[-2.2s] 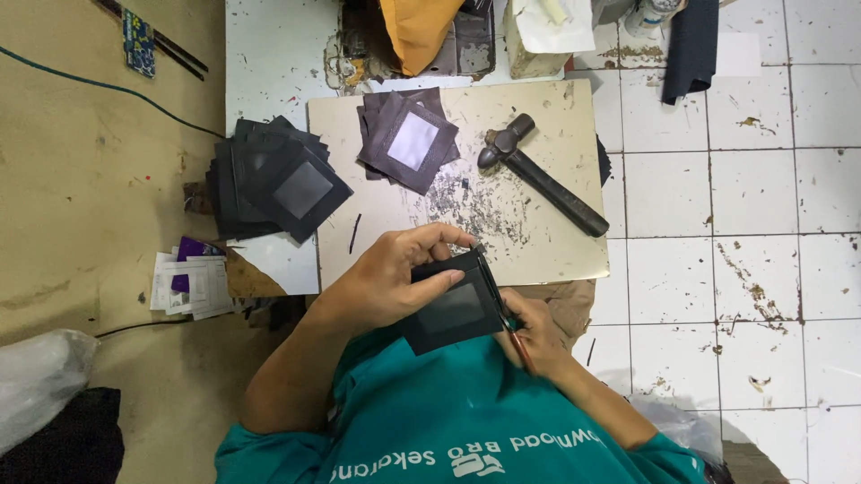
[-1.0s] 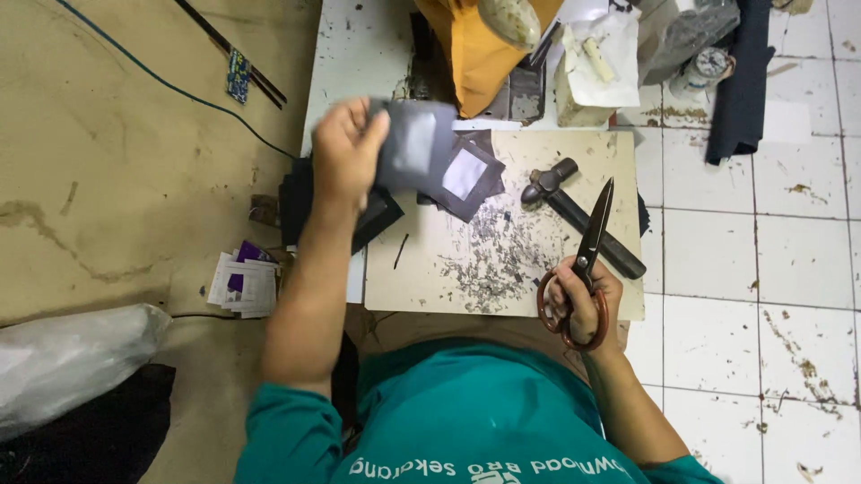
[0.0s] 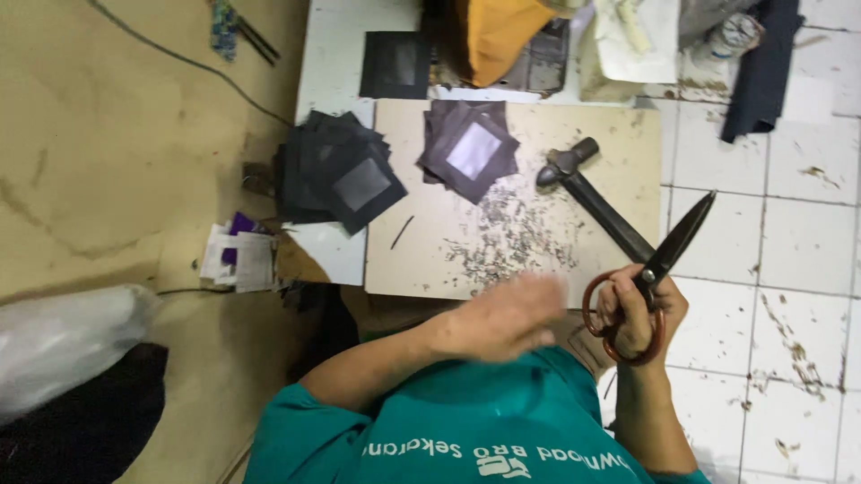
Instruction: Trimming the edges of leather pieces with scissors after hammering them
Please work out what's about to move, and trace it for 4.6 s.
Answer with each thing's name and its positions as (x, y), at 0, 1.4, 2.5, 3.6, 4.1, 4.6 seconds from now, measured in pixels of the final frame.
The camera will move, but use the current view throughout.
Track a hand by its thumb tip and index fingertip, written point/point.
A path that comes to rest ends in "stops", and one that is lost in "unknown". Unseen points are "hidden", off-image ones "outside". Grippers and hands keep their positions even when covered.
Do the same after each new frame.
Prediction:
large scissors with red-brown handles: (648, 278) (580, 265) (510, 329) (511, 324) (536, 306) (565, 261)
black leather square with window: (359, 186) (518, 286) (525, 261) (524, 259) (509, 261) (488, 315)
left hand: (555, 336)/(572, 306) (463, 271)/(466, 239) (474, 252)/(480, 237) (476, 247)/(484, 237) (470, 243)/(475, 221) (499, 300)/(508, 278)
right hand: (621, 275)/(613, 278) (535, 269)/(549, 258) (530, 334)/(485, 345) (524, 321)/(484, 334) (540, 313)/(507, 327) (517, 284)/(532, 260)

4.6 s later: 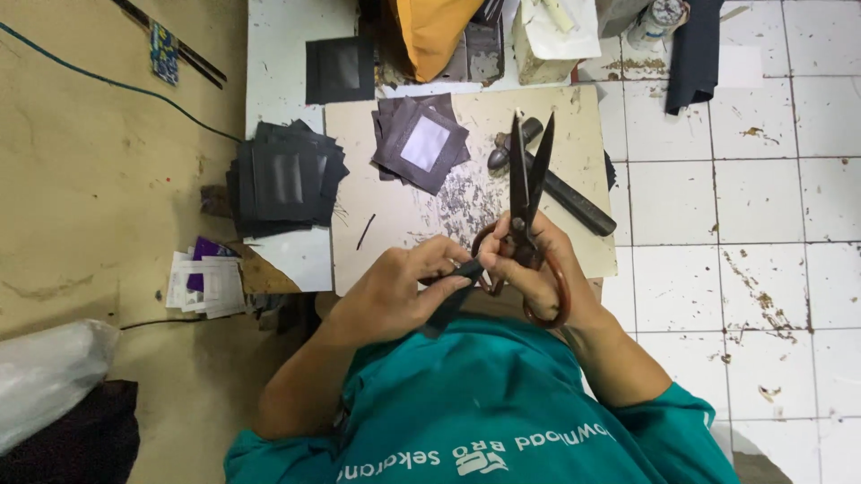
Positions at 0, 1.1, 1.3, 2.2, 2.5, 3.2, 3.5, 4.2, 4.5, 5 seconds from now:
large scissors with red-brown handles: (522, 231) (514, 330) (514, 331) (558, 283) (563, 282) (563, 271) (561, 269) (526, 268) (517, 268) (512, 310)
black leather square with window: (453, 292) (456, 309) (456, 309) (482, 290) (498, 285) (503, 287) (500, 284) (493, 259) (455, 268) (453, 298)
left hand: (464, 277)/(469, 255) (462, 277)/(476, 261) (465, 274)/(480, 259) (468, 259)/(465, 253) (476, 261)/(478, 252) (478, 264)/(480, 256) (476, 261)/(479, 256) (487, 265)/(497, 258) (468, 270)/(477, 236) (463, 274)/(475, 228)
right hand: (480, 260)/(491, 235) (497, 323)/(490, 327) (499, 319)/(490, 327) (542, 297)/(551, 268) (574, 294)/(571, 266) (591, 251)/(572, 253) (589, 258)/(568, 255) (487, 274)/(507, 238) (480, 257)/(489, 253) (496, 309)/(488, 311)

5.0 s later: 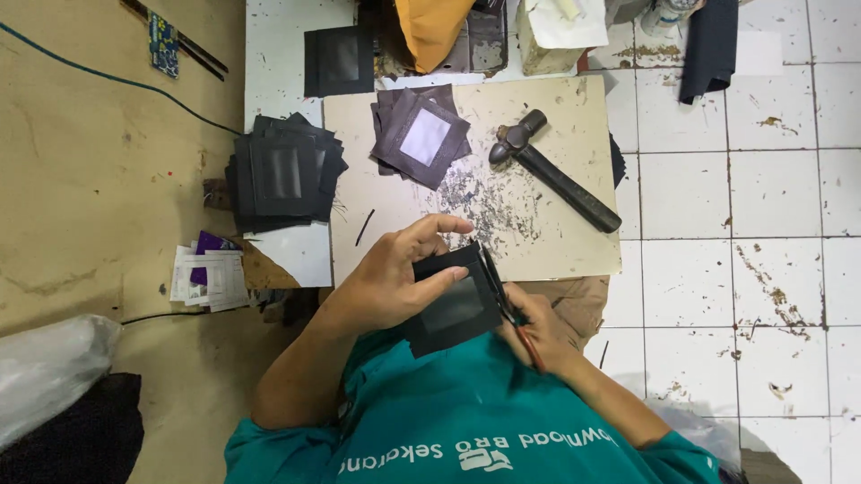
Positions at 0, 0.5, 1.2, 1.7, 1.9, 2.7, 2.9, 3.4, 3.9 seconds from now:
large scissors with red-brown handles: (510, 312) (507, 315) (549, 243) (551, 231) (547, 230) (518, 227) (551, 219) (549, 230) (488, 307)
black leather square with window: (449, 300) (449, 301) (369, 183) (335, 62) stops
black leather square with window: (281, 173) (281, 173) (281, 173) (281, 173) (291, 167) (458, 268) (483, 248) (488, 259) (481, 234)
left hand: (458, 277)/(471, 229) (457, 270)/(474, 241) (356, 149)/(349, 138) (293, 154)/(270, 123) (291, 180)/(278, 139) (418, 242)/(441, 218) (421, 252)/(420, 217) (439, 241)/(442, 224) (433, 226)/(437, 215)
right hand: (493, 310)/(485, 312) (489, 307)/(481, 311) (526, 243)/(521, 253) (531, 236)/(525, 239) (527, 233)/(522, 237) (479, 246)/(490, 217) (506, 232)/(518, 214) (505, 239)/(519, 224) (510, 302)/(465, 320)

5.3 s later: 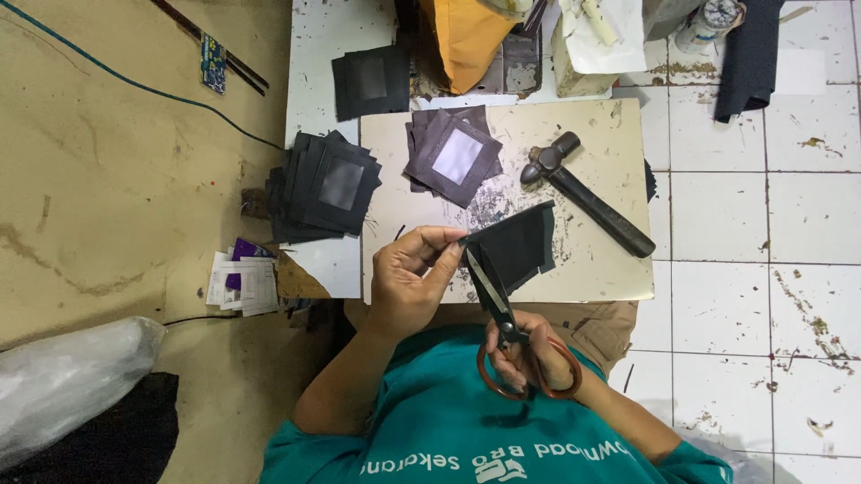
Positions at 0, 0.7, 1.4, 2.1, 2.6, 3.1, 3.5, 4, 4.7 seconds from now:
large scissors with red-brown handles: (509, 327) (510, 326) (537, 302) (547, 251) (539, 321) (538, 344) (534, 345) (584, 284) (592, 305)
black leather square with window: (513, 251) (512, 258) (491, 267) (476, 327) (477, 325) (480, 322) (477, 322) (509, 299) (529, 301)
left hand: (459, 248)/(464, 237) (462, 250)/(469, 242) (456, 250)/(462, 230) (482, 295)/(485, 285) (481, 289)/(491, 268) (487, 287)/(499, 268) (487, 285)/(498, 270) (489, 299)/(483, 250) (498, 276)/(499, 263)
right hand: (540, 331)/(491, 349) (530, 321)/(483, 336) (512, 311)/(508, 304) (508, 274)/(522, 254) (530, 332)/(528, 312) (521, 330)/(512, 336) (521, 335)/(509, 339) (540, 298)/(552, 281) (608, 316)/(601, 290)

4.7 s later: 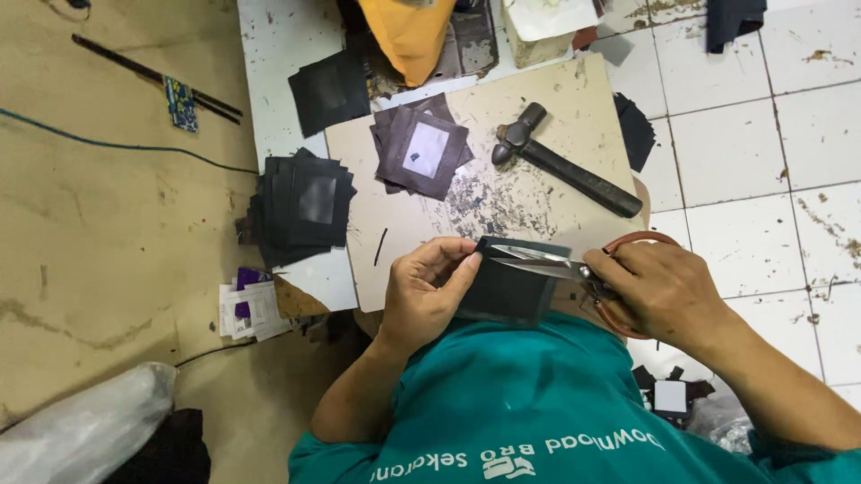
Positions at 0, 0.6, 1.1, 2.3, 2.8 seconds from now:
large scissors with red-brown handles: (584, 273) (582, 265) (581, 266) (539, 258) (529, 318)
black leather square with window: (511, 282) (521, 283) (517, 280) (461, 296) (466, 303)
left hand: (477, 262)/(476, 249) (486, 263)/(487, 254) (483, 262)/(484, 256) (471, 279)/(478, 248) (478, 282)/(487, 252)
right hand: (603, 281)/(590, 257) (609, 250)/(591, 249) (589, 277)/(587, 256) (503, 253)/(513, 246) (511, 316)/(504, 311)

